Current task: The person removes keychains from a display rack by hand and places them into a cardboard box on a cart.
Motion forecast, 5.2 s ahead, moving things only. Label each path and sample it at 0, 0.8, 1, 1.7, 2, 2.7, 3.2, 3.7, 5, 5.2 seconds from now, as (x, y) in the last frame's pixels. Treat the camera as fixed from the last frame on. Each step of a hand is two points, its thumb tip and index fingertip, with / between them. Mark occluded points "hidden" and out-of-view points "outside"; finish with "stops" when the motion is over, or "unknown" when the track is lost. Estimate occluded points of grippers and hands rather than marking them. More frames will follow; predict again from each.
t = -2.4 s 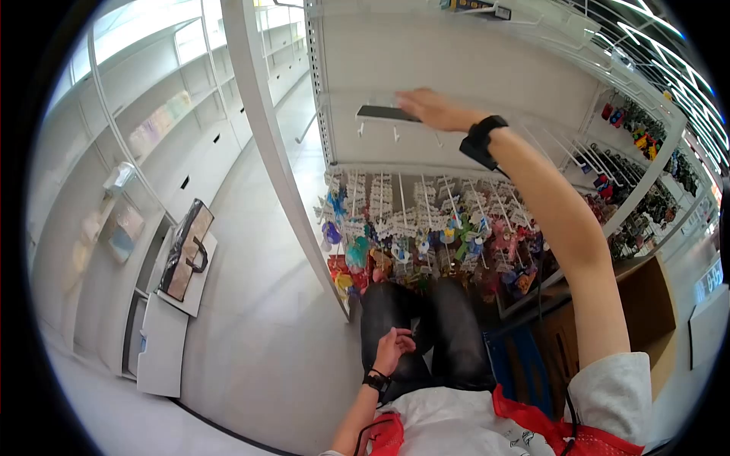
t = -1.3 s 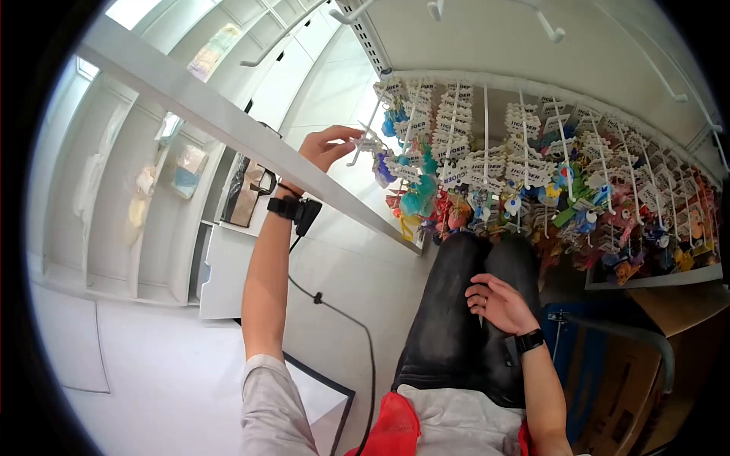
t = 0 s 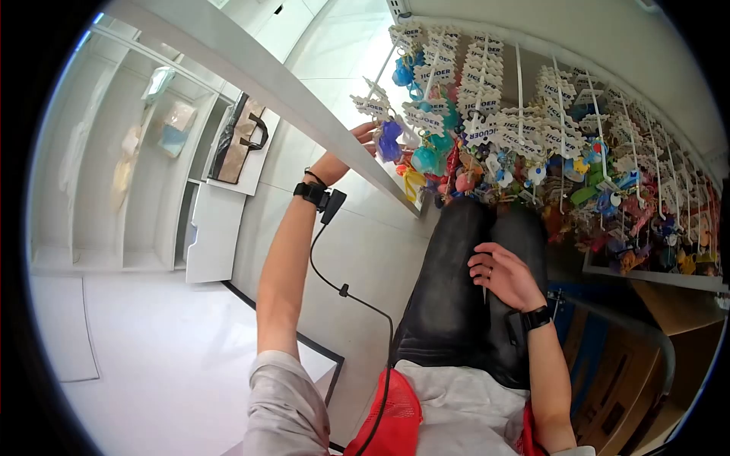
purple keychain with white tag: (389, 139) (353, 121) (393, 139) stops
blue keychain with white tag: (405, 72) (405, 72) (405, 72) (405, 72) (408, 94) (410, 93) (406, 93) (403, 123) (425, 110) (428, 103)
left hand: (374, 143)/(380, 119) (364, 132)/(346, 113) (358, 126)/(357, 111) (362, 40)/(395, 37) (375, 29)/(396, 29) (379, 27)/(407, 18) (394, 36)/(408, 39) (302, 69)/(314, 61) (415, 108)/(443, 98) (417, 97)/(439, 96)

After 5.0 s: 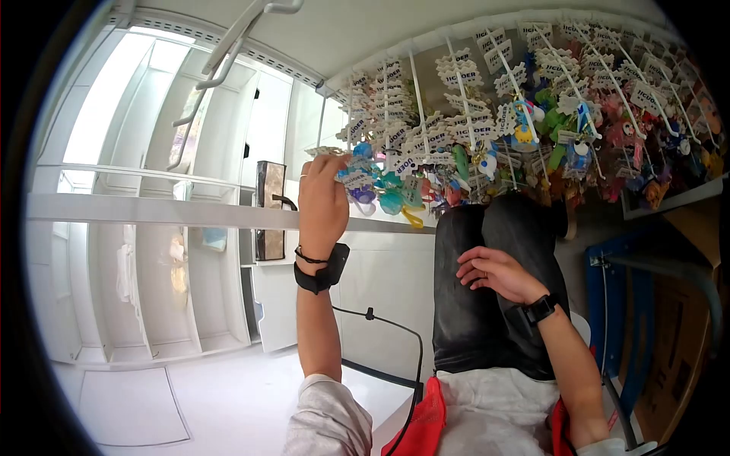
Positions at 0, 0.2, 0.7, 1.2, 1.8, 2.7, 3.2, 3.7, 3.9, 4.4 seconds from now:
left hand: (331, 180)/(349, 158) (328, 171)/(346, 158) (338, 153)/(346, 158) (336, 143)/(349, 123) (341, 122)/(345, 131) (329, 125)/(346, 110) (333, 119)/(351, 101) (343, 105)/(346, 112) (338, 100)/(344, 100) (337, 88)/(349, 91)

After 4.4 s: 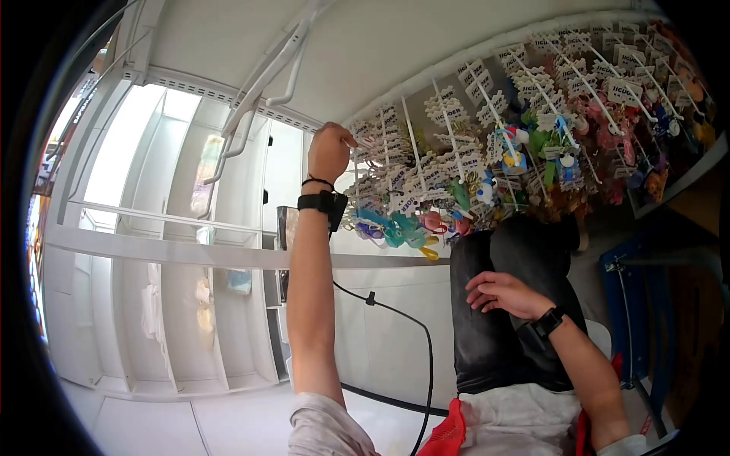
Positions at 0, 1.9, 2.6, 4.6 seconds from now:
left hand: (341, 138)/(352, 140) (338, 135)/(352, 126) (361, 202)/(381, 179) (377, 221)/(390, 192)

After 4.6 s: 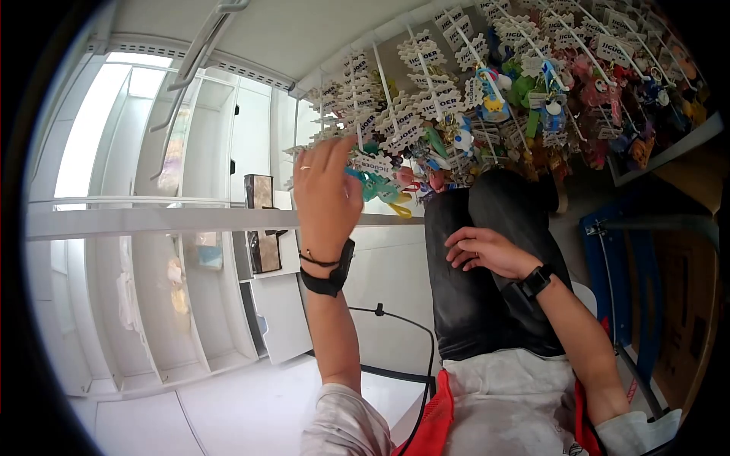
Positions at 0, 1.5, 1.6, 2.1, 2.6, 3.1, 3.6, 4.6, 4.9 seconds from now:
left hand: (344, 167)/(359, 133) (338, 140)/(350, 113) (336, 141)/(352, 114) (339, 134)/(355, 108) (343, 136)/(355, 109) (341, 134)/(355, 108) (340, 134)/(353, 108) (341, 127)/(348, 97) (343, 128)/(351, 99)
right hand: (460, 241)/(450, 245) (461, 241)/(450, 244) (461, 241)/(450, 244) (461, 242)/(450, 245) outside (460, 320)/(416, 290) (453, 239)/(446, 241) stops

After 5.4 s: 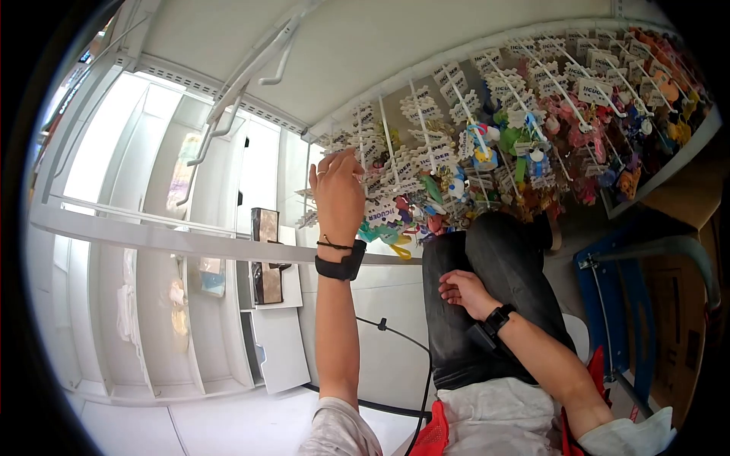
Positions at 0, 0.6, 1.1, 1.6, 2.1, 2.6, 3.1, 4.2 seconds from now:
left hand: (349, 172)/(360, 156) (345, 160)/(358, 138) (348, 150)/(358, 150) (346, 146)/(357, 132) (348, 142)/(355, 138) (347, 132)/(359, 109) (349, 131)/(359, 115) (391, 208)/(397, 178)

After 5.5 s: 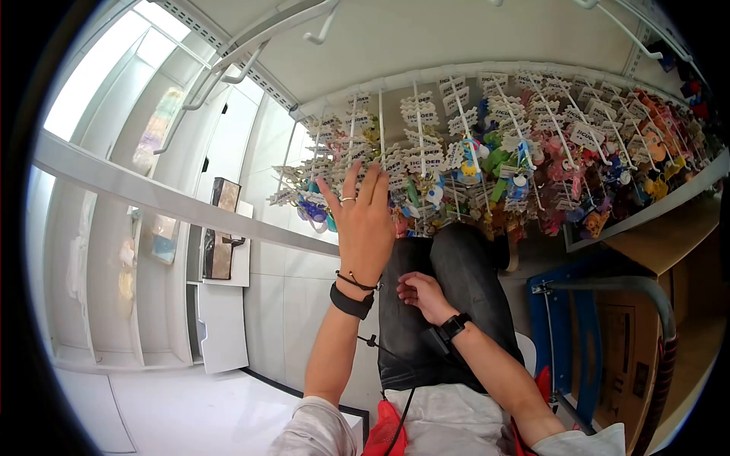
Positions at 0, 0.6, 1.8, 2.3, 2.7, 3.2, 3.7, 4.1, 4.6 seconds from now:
left hand: (376, 199)/(387, 173) (378, 189)/(386, 158) (402, 164)/(425, 155) (394, 129)/(417, 123) (402, 117)/(424, 104) (401, 101)/(418, 98) (403, 92)/(417, 84) (417, 97)/(437, 93) (453, 146)/(480, 149)

